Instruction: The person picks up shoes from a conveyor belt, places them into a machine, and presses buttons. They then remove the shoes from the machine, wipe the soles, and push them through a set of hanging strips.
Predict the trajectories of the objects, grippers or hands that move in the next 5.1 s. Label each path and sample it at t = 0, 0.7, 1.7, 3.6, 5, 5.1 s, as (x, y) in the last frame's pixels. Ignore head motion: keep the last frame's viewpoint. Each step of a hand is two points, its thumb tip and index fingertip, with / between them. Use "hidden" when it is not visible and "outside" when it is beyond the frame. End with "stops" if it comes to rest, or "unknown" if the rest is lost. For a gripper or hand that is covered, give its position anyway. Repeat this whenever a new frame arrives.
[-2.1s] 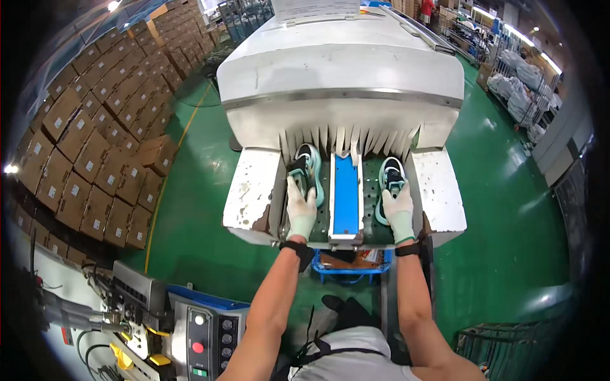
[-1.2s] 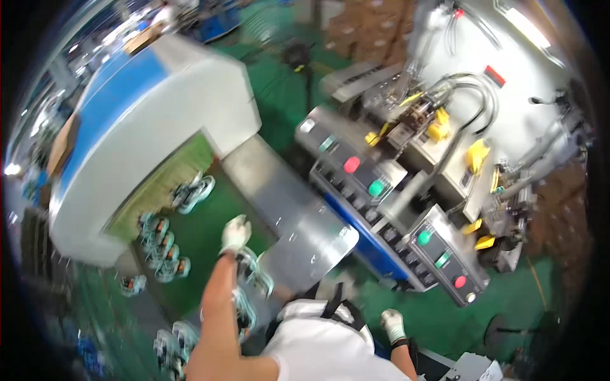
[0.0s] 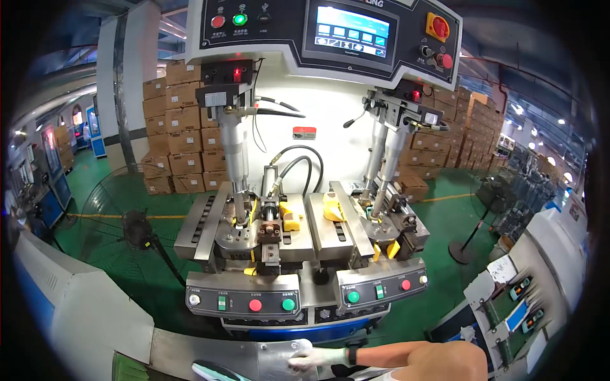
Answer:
black and mint sneaker: (219, 372) (320, 289) (342, 279) (240, 219) stops
black and mint sneaker: hidden (246, 219) (243, 234) outside stops
left hand: outside (268, 325)/(260, 317) (246, 242)/(233, 235) outside (283, 363)/(263, 352) (288, 363)/(281, 355)
right hand: (291, 362)/(290, 366) (343, 291)/(323, 291) (357, 279)/(345, 277) (292, 317)/(280, 295) (318, 372)/(307, 365) (320, 370)/(310, 360)

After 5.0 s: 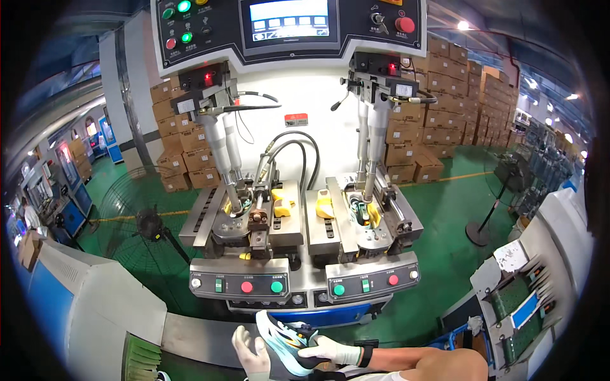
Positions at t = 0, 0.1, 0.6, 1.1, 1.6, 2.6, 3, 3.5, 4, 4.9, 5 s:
black and mint sneaker: (288, 343) (287, 341) (298, 342) (316, 327) (313, 332) (296, 347) (296, 321) (329, 263) (294, 289) (301, 325) (300, 326)
left hand: (261, 340)/(244, 328) (270, 341)/(267, 334) (289, 337)/(287, 331) (266, 361)/(258, 356) outside (253, 364)/(246, 359) (257, 346)/(249, 343) (283, 369)/(277, 369) (286, 369)/(279, 369) (276, 366)/(270, 367) (279, 365)/(272, 366)
right hand: (297, 353)/(292, 346) (301, 351)/(296, 341) (305, 344)/(302, 342) (327, 331)/(323, 332) (317, 334)/(315, 333) (298, 340)/(296, 341) (311, 299)/(297, 294) (349, 257)/(338, 262) (319, 273)/(309, 278) (303, 315)/(293, 317) (303, 312)/(292, 313)

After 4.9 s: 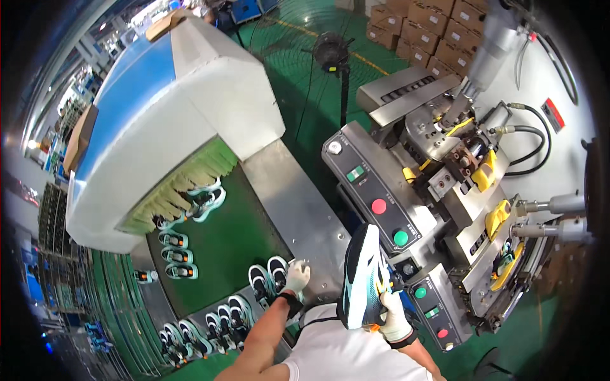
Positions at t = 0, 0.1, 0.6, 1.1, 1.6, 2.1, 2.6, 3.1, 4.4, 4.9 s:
black and mint sneaker: (479, 136) (479, 136) (479, 136) (479, 136) (479, 136) (479, 136) (479, 136) (438, 139) (305, 255) (298, 264)
black and mint sneaker: (367, 278) (369, 278) (371, 279) (385, 277) (376, 279) (382, 275) (450, 248) (459, 278) (466, 126) (443, 121)
left hand: (309, 267)/(304, 261) (311, 267)/(307, 261) (308, 270)/(308, 264) (307, 266)/(310, 263) (307, 269)/(306, 266) (309, 270)/(308, 265) (403, 170)/(405, 165) (427, 144)/(423, 126) (322, 270)/(302, 260) (197, 286)/(183, 290)
right hand: (383, 295)/(373, 277) (386, 294)/(377, 274) (377, 292)/(365, 277) (386, 290)/(376, 271) (377, 293)/(367, 274) (383, 292)/(374, 271) (450, 267)/(447, 246) (455, 300)/(460, 284) (452, 118)/(449, 122) (384, 245)/(393, 213)

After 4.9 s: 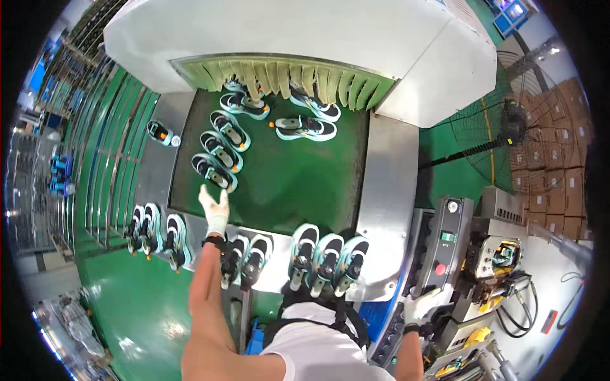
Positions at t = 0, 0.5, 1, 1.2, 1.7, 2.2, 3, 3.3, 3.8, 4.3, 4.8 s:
black and mint sneaker: (214, 172) (217, 174) (370, 256) (387, 311) (365, 313) (366, 314) (364, 310) (362, 307) (370, 312) (361, 306) (363, 312)
left hand: (223, 192)/(202, 185) (215, 168)/(213, 166) (380, 286)/(384, 277) (414, 299)/(426, 286) (388, 282)/(385, 273) (390, 287)/(388, 282) (391, 286)/(389, 283) (386, 280)/(384, 278) (385, 286)/(381, 291) (383, 277)/(380, 274) (387, 286)/(383, 281)
right hand: (416, 294)/(447, 286) (383, 288)/(405, 276) (364, 272)/(368, 263) (379, 313)/(382, 303) (374, 317)/(366, 309) (375, 317)/(369, 307) (373, 310)/(366, 303) (373, 310)/(367, 301) (374, 315)/(374, 304) (373, 310)/(366, 303) (373, 315)/(367, 307)

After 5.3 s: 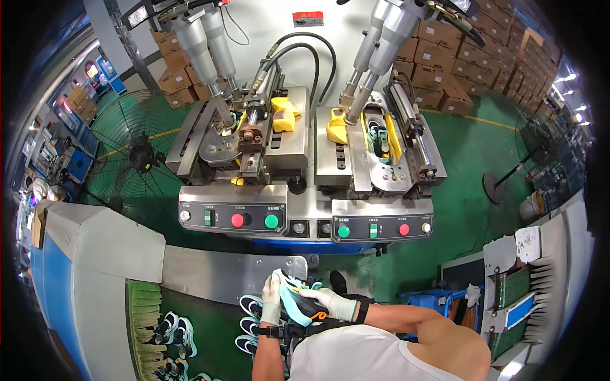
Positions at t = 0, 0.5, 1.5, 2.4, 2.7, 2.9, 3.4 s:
black and mint sneaker: (300, 299) (301, 298) (300, 296) (301, 297) (300, 298) (297, 296) (303, 224)
left hand: (274, 276)/(280, 272) (276, 275)/(281, 273) (276, 274)/(279, 272) (277, 275)/(281, 272) (274, 276)/(279, 273) (271, 274)/(271, 270) (237, 196)/(225, 182)
right hand: (302, 291)/(298, 295) (303, 291)/(300, 295) (303, 290)/(299, 294) (304, 291)/(301, 295) (303, 290)/(299, 295) (302, 292)/(298, 295) (320, 235)/(309, 236)

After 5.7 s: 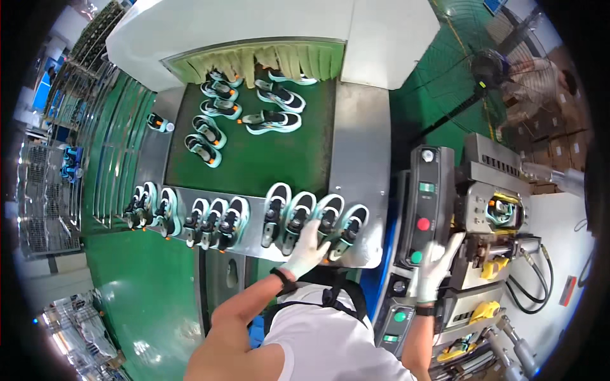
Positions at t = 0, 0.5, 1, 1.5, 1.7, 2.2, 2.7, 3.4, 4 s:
black and mint sneaker: (326, 219) (324, 213) (370, 311) outside outside outside stops
black and mint sneaker: (349, 231) (347, 226) (348, 327) outside outside outside hidden hidden hidden
black and mint sneaker: (203, 150) (203, 150) hidden hidden hidden hidden (197, 160) (223, 161) (351, 260)
left hand: (325, 246)/(316, 223) (323, 237)/(322, 215) (340, 304)/(359, 287) outside outside (333, 363)/(343, 359) (204, 150)/(196, 141) (223, 158)/(219, 153) (375, 217)/(386, 200)
right hand: (440, 242)/(460, 228) (336, 233)/(353, 234) (337, 325)/(341, 325) outside outside outside (342, 311)/(352, 309) (284, 224)/(297, 217) (346, 267)/(345, 260)

